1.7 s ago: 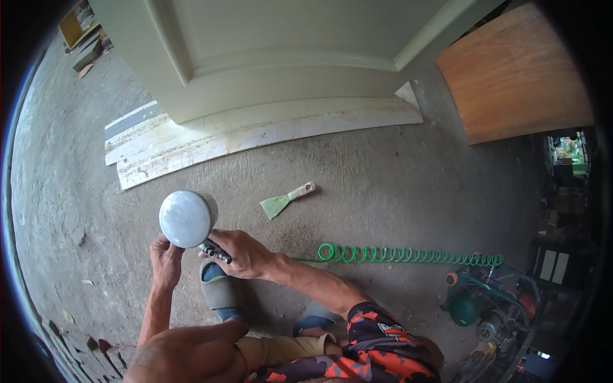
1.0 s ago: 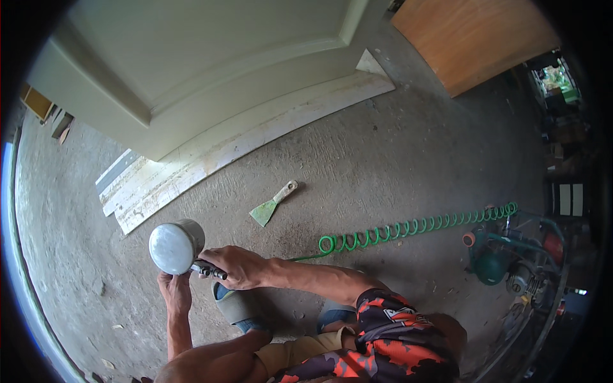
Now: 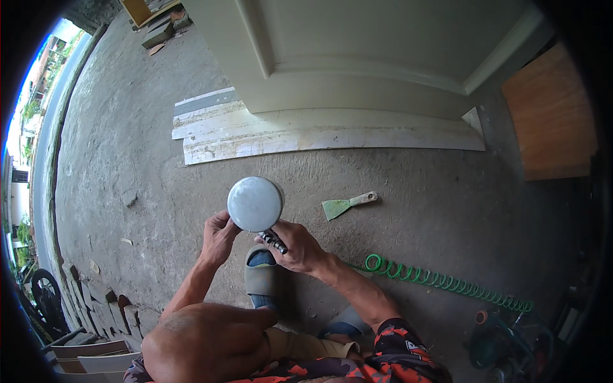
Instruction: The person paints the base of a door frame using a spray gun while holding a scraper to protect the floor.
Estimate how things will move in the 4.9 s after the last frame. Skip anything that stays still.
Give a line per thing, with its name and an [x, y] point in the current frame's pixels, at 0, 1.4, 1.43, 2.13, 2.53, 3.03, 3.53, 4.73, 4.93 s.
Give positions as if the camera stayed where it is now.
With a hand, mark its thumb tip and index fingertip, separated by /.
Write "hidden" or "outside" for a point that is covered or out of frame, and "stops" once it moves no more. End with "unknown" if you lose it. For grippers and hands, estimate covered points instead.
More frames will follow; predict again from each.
metal spray gun with paint cup: [258, 211] [254, 209] [254, 209] [244, 207] stops
left hand: [238, 215]/[247, 214] [238, 215]/[247, 213] [238, 215]/[247, 214] [231, 215]/[236, 211] [232, 217]/[236, 214] stops

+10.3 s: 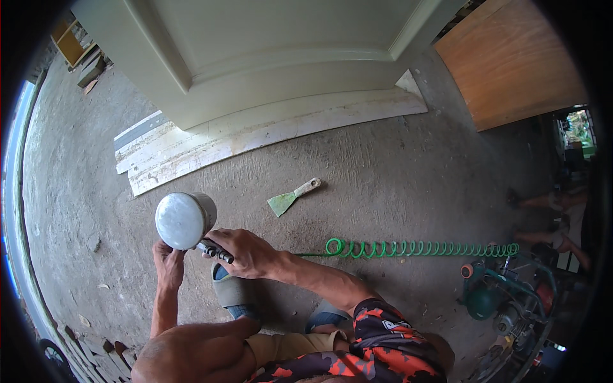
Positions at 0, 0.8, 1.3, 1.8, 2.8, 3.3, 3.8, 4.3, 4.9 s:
metal spray gun with paint cup: [191, 226] [195, 225] [194, 224] [185, 227] [172, 212] stops

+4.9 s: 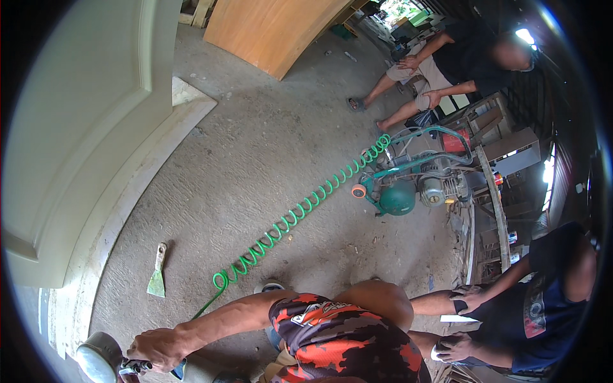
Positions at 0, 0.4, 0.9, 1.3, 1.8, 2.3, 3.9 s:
metal spray gun with paint cup: [105, 358] [107, 358] [106, 357] [105, 358] [110, 365] [119, 364] [119, 363]

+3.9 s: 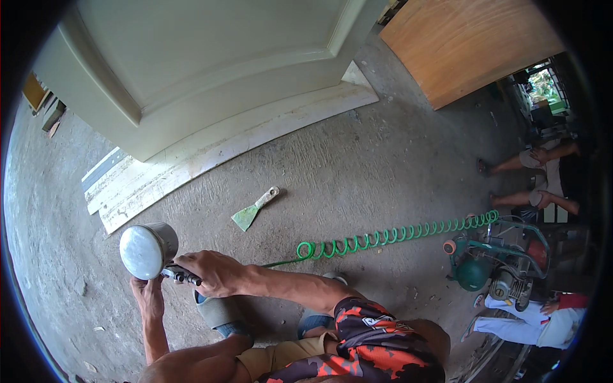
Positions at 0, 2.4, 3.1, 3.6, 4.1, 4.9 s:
metal spray gun with paint cup: [154, 255] [176, 246] [171, 249] [192, 179] [233, 99] [278, 79]
left hand: [154, 266]/[158, 265] [158, 259]/[168, 260] [159, 261]/[167, 259] [161, 261]/[166, 254] [178, 264]/[183, 259] [182, 267]/[185, 262]
right hand: [198, 285]/[181, 267] [186, 280]/[182, 267] [191, 282]/[182, 268] [188, 227]/[189, 214] [200, 154]/[209, 152] [237, 123]/[241, 125]

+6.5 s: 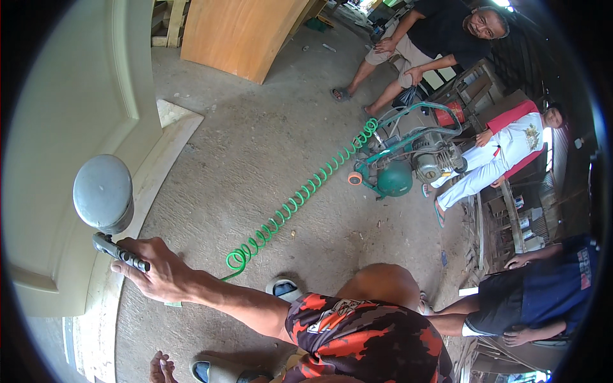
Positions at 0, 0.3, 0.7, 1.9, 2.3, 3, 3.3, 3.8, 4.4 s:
metal spray gun with paint cup: [106, 204] [112, 208] [126, 208] [88, 234] [148, 134] [212, 63] [189, 88] [81, 244] [60, 316]
left hand: [164, 362]/[161, 352] [169, 361]/[164, 351] [172, 352]/[170, 345] [182, 359]/[180, 352] [184, 360]/[182, 355] [185, 363]/[183, 359] [187, 358]/[186, 354] [199, 353]/[197, 346] [203, 355]/[201, 352]
right hand: [117, 265]/[128, 265] [123, 268]/[135, 268] [125, 268]/[126, 266] [92, 285]/[102, 283] [132, 175]/[143, 185] [186, 87]/[190, 98] [164, 119]/[171, 135] [78, 297]/[88, 297] [83, 364]/[88, 355]

